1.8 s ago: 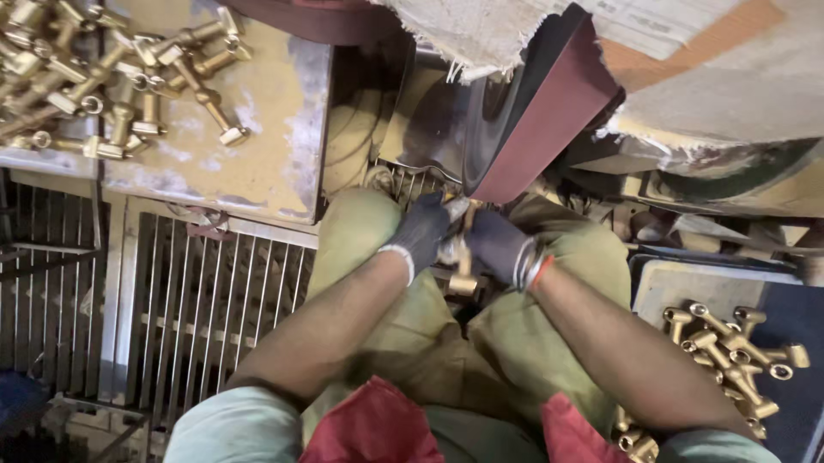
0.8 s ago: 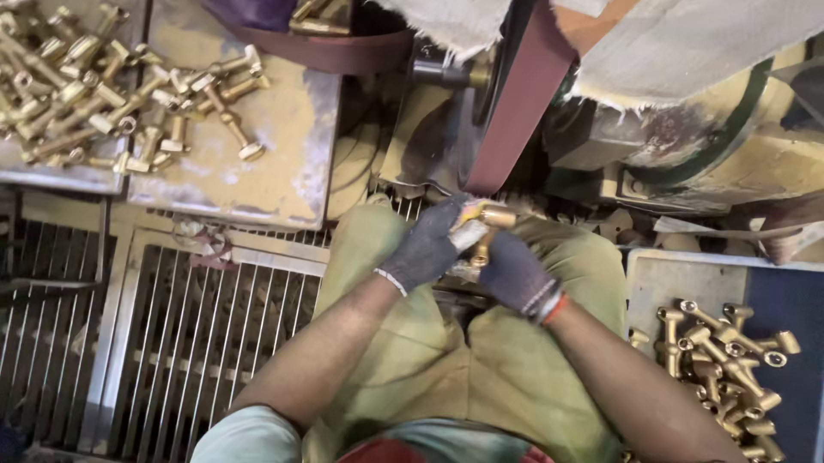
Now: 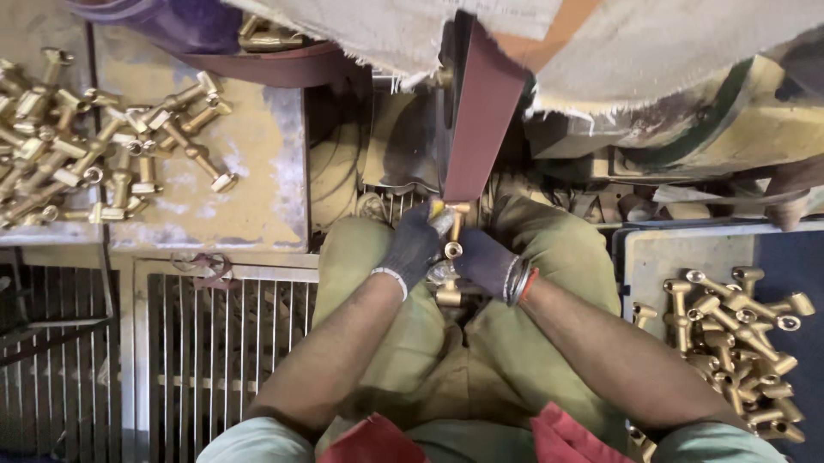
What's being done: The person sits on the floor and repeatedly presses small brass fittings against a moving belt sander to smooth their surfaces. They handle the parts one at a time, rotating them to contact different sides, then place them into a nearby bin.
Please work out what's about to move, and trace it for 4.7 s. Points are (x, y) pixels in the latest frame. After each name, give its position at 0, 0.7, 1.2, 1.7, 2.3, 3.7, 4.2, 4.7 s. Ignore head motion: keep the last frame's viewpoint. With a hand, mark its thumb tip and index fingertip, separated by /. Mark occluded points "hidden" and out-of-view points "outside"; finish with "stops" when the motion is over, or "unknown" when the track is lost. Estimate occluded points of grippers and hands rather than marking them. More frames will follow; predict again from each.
brass fitting with T-shaped ends: (453, 250) (442, 259) (446, 259) (445, 258) (544, 305) (535, 290) (492, 213) (497, 207)
left hand: (449, 215)/(453, 208) (430, 225)/(437, 225) (441, 228)/(445, 225) (435, 229)/(444, 223) (482, 335)/(472, 282) (464, 316)/(443, 264) (457, 242)/(456, 232) (456, 218)/(457, 215)
right hand: (435, 269)/(432, 256) (437, 267)/(431, 261) (422, 276)/(425, 247) (429, 285)/(426, 271) (544, 299)/(514, 291) (561, 301)/(511, 280) (485, 180)/(475, 209) (495, 175)/(482, 194)

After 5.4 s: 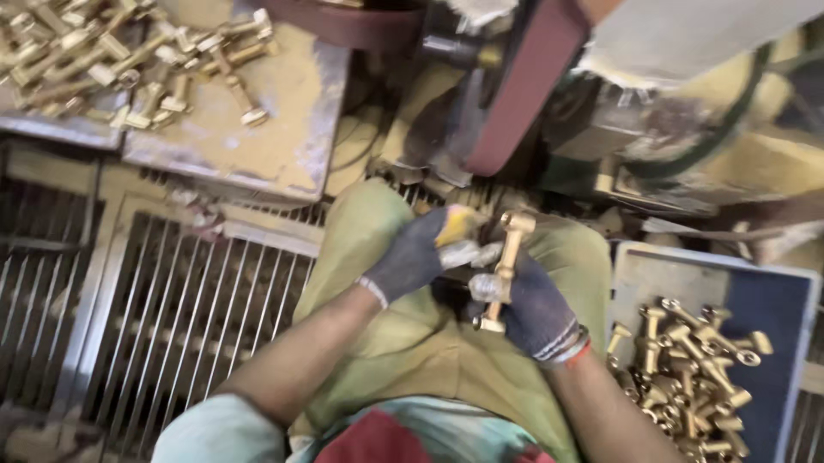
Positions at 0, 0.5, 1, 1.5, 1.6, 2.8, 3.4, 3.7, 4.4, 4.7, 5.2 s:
brass fitting with T-shaped ends: (506, 271) (451, 216) (457, 219) (470, 221) (470, 216) (452, 214) (454, 217) (451, 227) (478, 245) (462, 224) (464, 202)
left hand: (480, 248)/(477, 215) (454, 193)/(455, 187) (468, 191)/(469, 185) (474, 198)/(480, 192) (471, 192)/(476, 191) (454, 181)/(457, 183) (454, 194)/(456, 189) (452, 190)/(451, 191) (479, 231)/(482, 206) (461, 191)/(466, 189) (460, 183)/(469, 185)
right hand: (483, 274)/(479, 251) (431, 232)/(426, 213) (444, 229)/(444, 207) (451, 232)/(448, 209) (453, 225)/(449, 207) (438, 216)/(433, 207) (431, 232)/(435, 210) (440, 224)/(430, 210) (454, 265)/(453, 236) (445, 246)/(440, 230) (444, 212)/(435, 204)

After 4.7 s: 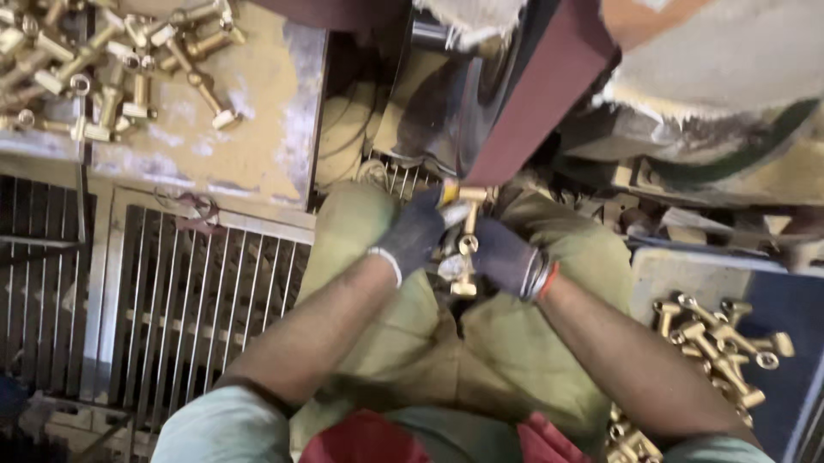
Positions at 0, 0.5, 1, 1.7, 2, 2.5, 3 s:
brass fitting with T-shaped ends: (469, 243) (472, 217) (467, 237) (473, 238) (468, 231) (494, 271) (506, 301)
left hand: (468, 204)/(474, 200) (467, 192)/(478, 194) (473, 208)/(475, 199) (473, 205)/(471, 193) (469, 200)/(472, 202) (485, 275)/(501, 246) (491, 332)/(505, 293)
right hand: (449, 272)/(445, 251) (449, 234)/(440, 222) (449, 246)/(452, 216) (463, 249)/(461, 224) (457, 244)/(451, 225) (478, 274)/(478, 256) (493, 301)/(491, 272)

